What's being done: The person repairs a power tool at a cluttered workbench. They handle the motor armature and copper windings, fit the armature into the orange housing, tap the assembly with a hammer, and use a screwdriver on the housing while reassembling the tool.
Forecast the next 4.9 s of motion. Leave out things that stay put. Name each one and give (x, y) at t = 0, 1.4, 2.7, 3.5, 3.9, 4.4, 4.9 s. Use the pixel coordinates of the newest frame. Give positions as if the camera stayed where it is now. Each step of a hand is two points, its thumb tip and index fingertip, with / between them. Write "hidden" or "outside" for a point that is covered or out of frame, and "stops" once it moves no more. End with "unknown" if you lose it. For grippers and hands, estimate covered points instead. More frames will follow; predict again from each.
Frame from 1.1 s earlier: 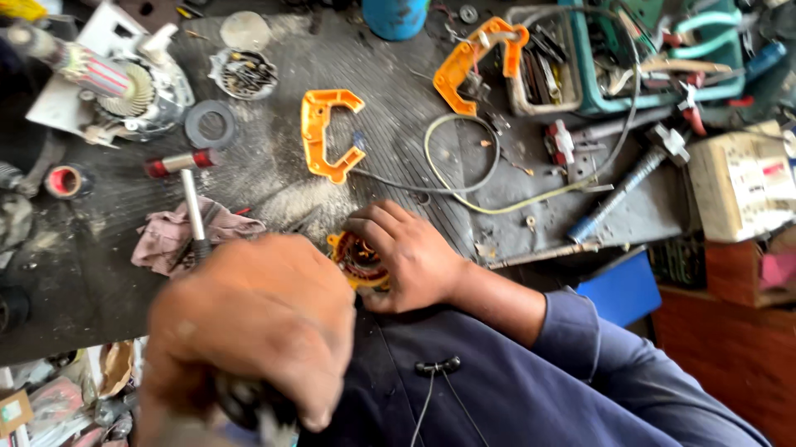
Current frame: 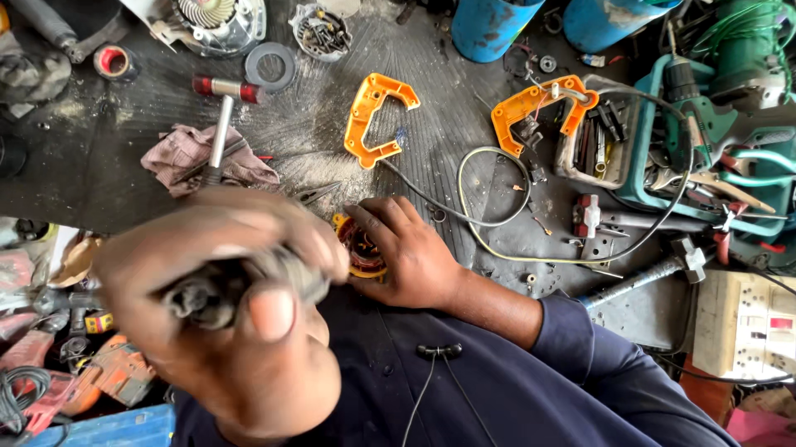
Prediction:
screwdriver with dark worn handle: (243, 286) (310, 317) (354, 192) (407, 200) (435, 188) (438, 201) (371, 326)
left hand: (319, 306)/(299, 231) (312, 397)/(316, 384) (281, 285)/(292, 294) (367, 323)/(346, 274) (402, 318)/(397, 256) (350, 256)/(358, 230) (337, 361)/(362, 303)
right hand: (351, 280)/(351, 206) (359, 282)/(345, 204) (375, 283)/(363, 196) (383, 240)/(375, 201) stops

